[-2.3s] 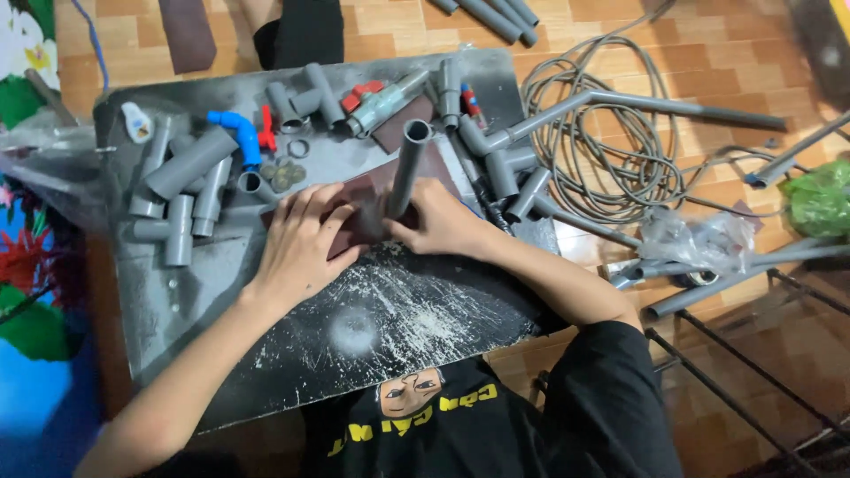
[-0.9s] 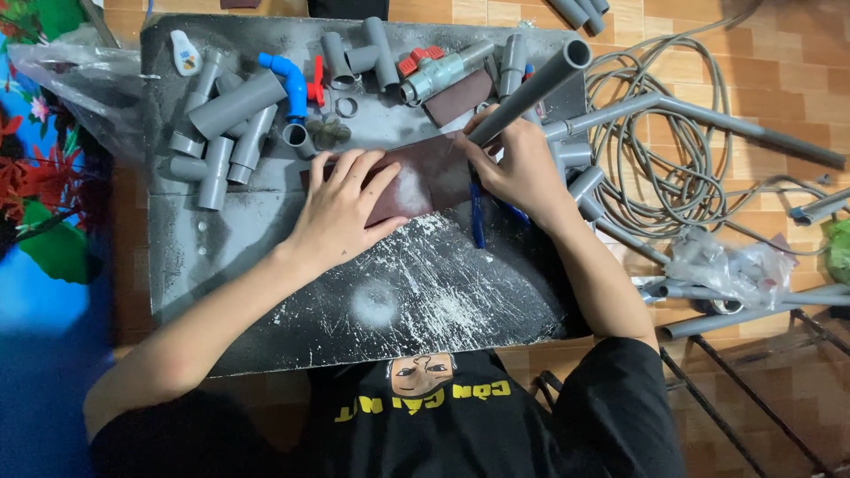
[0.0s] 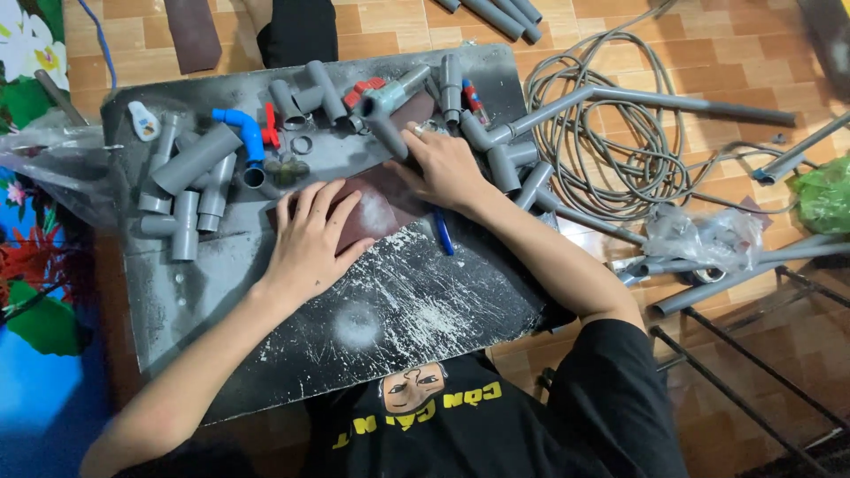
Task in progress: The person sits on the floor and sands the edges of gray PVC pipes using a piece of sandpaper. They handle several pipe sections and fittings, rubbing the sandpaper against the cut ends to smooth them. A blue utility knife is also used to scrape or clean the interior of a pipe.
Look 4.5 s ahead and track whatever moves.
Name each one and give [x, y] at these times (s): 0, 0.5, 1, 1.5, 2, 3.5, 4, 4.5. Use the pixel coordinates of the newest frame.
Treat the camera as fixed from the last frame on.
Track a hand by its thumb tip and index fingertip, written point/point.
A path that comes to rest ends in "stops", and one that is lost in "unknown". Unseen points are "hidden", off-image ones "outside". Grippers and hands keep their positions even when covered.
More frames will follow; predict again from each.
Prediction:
straight gray PVC pipe: [386, 134] [335, 133] [355, 94] [423, 73] [397, 88] [454, 118] [445, 141] [447, 163]
blue-handled pliers: [445, 231] [445, 231] [445, 231] [453, 226] [428, 269] [363, 233] [353, 235] [350, 228]
left hand: [371, 240]/[356, 194] [372, 239]/[357, 195] [371, 239]/[356, 197] [380, 245]/[373, 207] [425, 309]/[424, 257] [373, 253]/[359, 211] [351, 239]/[350, 204] [343, 235]/[346, 210]
right hand: [390, 166]/[405, 152] [390, 161]/[398, 146] [394, 153]/[412, 150] [427, 126]/[425, 143] [417, 161]/[395, 185] [408, 165]/[398, 167] [390, 190]/[382, 179] [377, 215]/[375, 191]

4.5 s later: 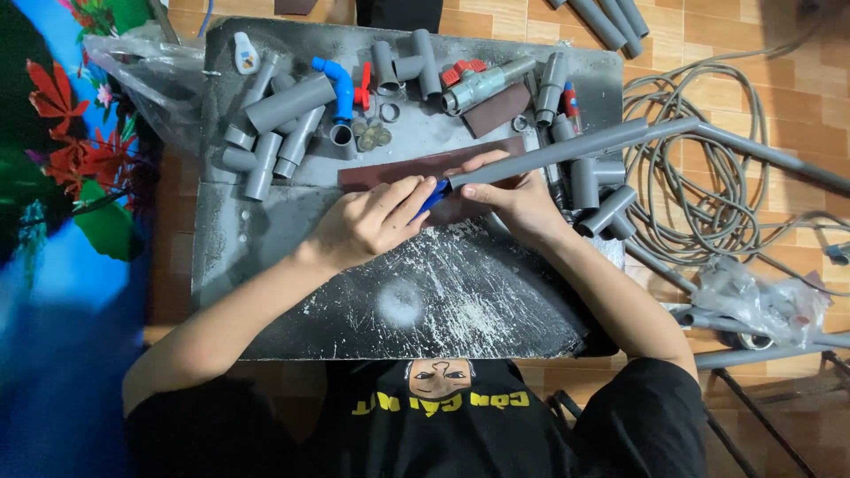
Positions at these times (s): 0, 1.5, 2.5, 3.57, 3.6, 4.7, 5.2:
straight gray PVC pipe: [547, 157] [521, 141] [524, 204] [528, 188] [529, 186] [544, 175] [526, 170]
blue-handled pliers: [426, 198] [407, 196] [409, 212] [408, 200] [410, 199] [418, 179] [405, 161]
left hand: [422, 204]/[434, 179] [410, 192]/[422, 167] [418, 192]/[407, 182] [416, 187]/[414, 164] [416, 185]/[416, 162] [414, 176]/[425, 153] [405, 155]/[419, 128]
right hand: [459, 193]/[462, 167] [471, 162]/[459, 149] [477, 204]/[456, 189] [460, 198]/[464, 178] [459, 197]/[469, 178] [475, 178]/[482, 156] [496, 179]/[518, 163]

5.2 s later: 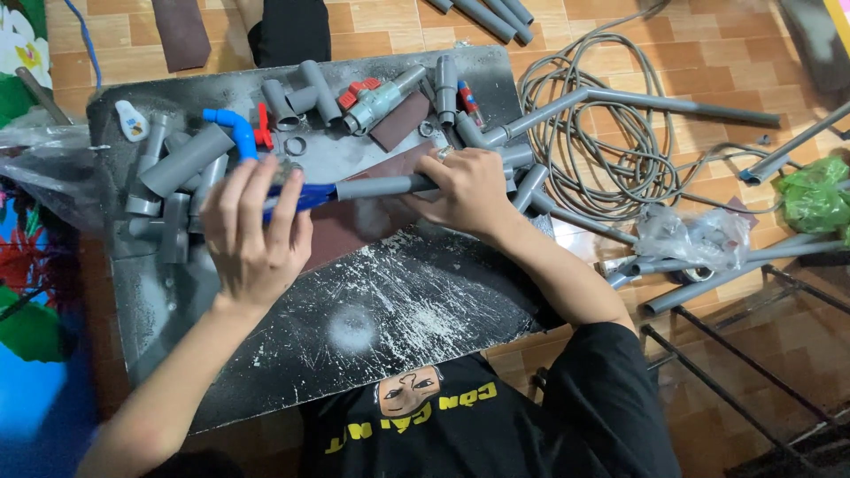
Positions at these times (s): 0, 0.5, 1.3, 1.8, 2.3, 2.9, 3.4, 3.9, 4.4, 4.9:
straight gray PVC pipe: [432, 178] [409, 141] [428, 143] [385, 215] [399, 216] [412, 217] [410, 219] [411, 224] [430, 188] [445, 171]
blue-handled pliers: [303, 199] [341, 34] [408, 28] [278, 169] [292, 226] [303, 236] [305, 240] [308, 242] [314, 211] [312, 191]
left hand: [303, 193]/[305, 167] [327, 214]/[325, 200] [329, 213]/[342, 189] [281, 186]/[280, 167] [294, 194]/[267, 209] [288, 216]/[279, 239] [289, 219]/[284, 243] [290, 233]/[283, 247] [305, 210]/[294, 184] [296, 194]/[290, 169]
right hand: [407, 193]/[422, 174] [419, 182]/[406, 164] [426, 175]/[405, 152] [394, 239]/[408, 242] [394, 228]/[392, 209] [375, 230]/[361, 204] [369, 240]/[365, 211] [374, 244]/[365, 215] [388, 204]/[393, 182] [409, 188]/[407, 163]

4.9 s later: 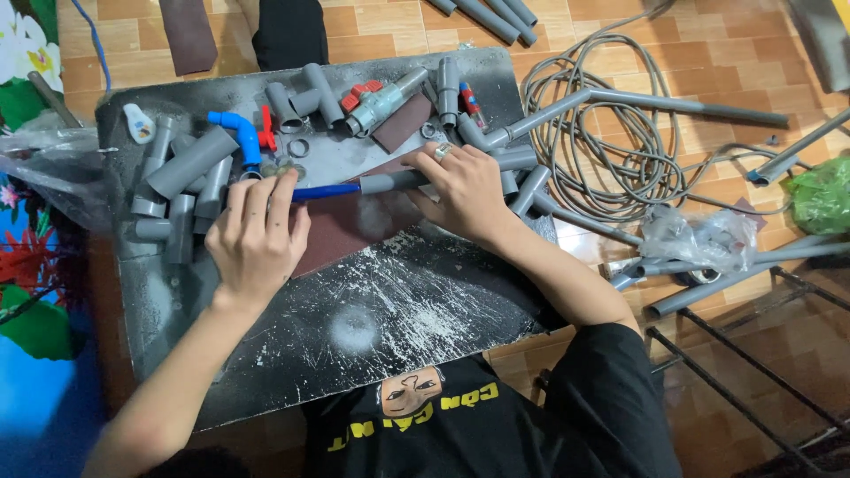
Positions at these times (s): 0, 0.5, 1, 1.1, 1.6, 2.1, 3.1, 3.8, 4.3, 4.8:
straight gray PVC pipe: [448, 171] [446, 179] [447, 178] [444, 182] [436, 183] [427, 194] [432, 189] [437, 189] [460, 188] [448, 205]
blue-handled pliers: [316, 193] [324, 205] [321, 196] [321, 201] [309, 177] [296, 200] [303, 197] [314, 195] [348, 208] [340, 236]
left hand: [301, 195]/[294, 170] [305, 194]/[306, 200] [334, 203]/[307, 191] [334, 205]/[310, 187] [316, 207]/[299, 175] [332, 221]/[297, 165] [306, 203]/[314, 183] [310, 197]/[305, 165] [349, 219]/[328, 185] [358, 245]/[322, 215]
right hand: [412, 189]/[410, 164] [404, 198]/[407, 183] [395, 197]/[398, 176] [393, 201]/[396, 178] [398, 193]/[392, 170] [391, 202]/[384, 187] [395, 199]/[389, 181] [400, 202]/[391, 183] [391, 205]/[389, 190] [376, 234]/[371, 214]

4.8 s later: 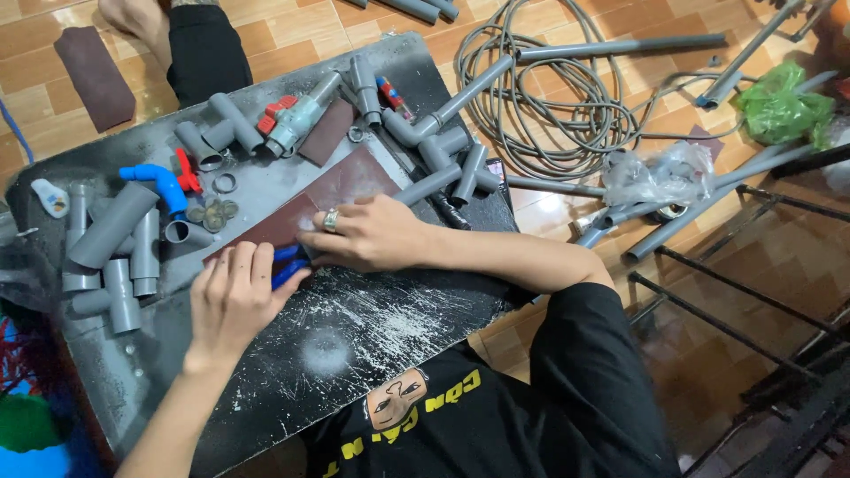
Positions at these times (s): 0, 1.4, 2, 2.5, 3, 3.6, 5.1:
straight gray PVC pipe: [382, 210] [383, 222] [384, 222] [388, 220] [392, 229] [391, 222] [391, 206]
blue-handled pliers: [284, 263] [292, 273] [295, 272] [294, 279] [300, 288] [298, 280] [293, 272]
left hand: [304, 268]/[261, 246] [314, 276]/[276, 251] [317, 278]/[276, 253] [326, 287]/[278, 259] [279, 276]/[281, 280] [285, 272]/[282, 263] [310, 267]/[275, 242]
right hand: [315, 255]/[303, 236] [319, 263]/[308, 248] [317, 266]/[304, 246] [315, 281]/[298, 251] [318, 289]/[305, 259] [314, 279]/[303, 247] [320, 266]/[312, 229]

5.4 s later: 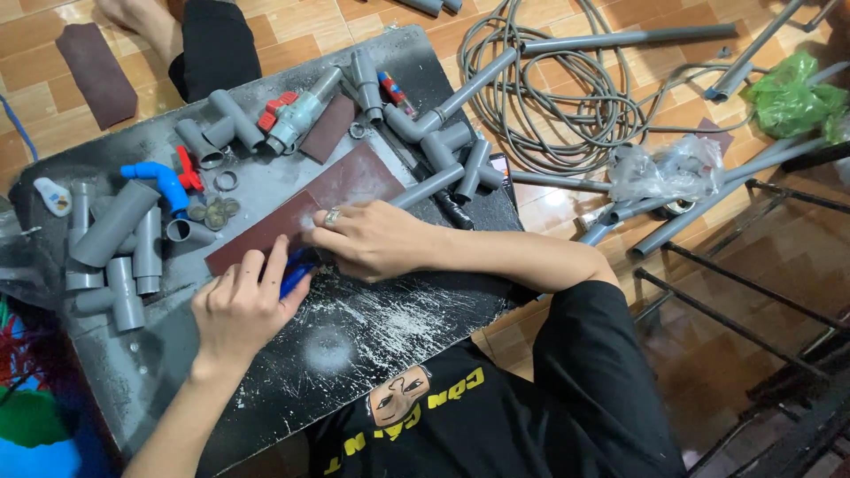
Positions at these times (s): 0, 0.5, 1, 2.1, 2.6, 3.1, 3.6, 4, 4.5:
straight gray PVC pipe: [385, 210] [387, 211] [385, 216] [382, 221] [370, 214] [371, 221] [370, 222] [368, 214] [364, 205]
left hand: [310, 269]/[275, 238] [302, 269]/[277, 236] [298, 267]/[281, 242] [303, 274]/[301, 249] [300, 269]/[272, 245] stops
right hand: [334, 250]/[310, 232] [323, 248]/[306, 245] [318, 252]/[309, 245] [324, 254]/[319, 252] [330, 238]/[313, 229] [326, 256]/[313, 231] [329, 260]/[322, 236] [329, 250]/[321, 227] [327, 241]/[310, 222]

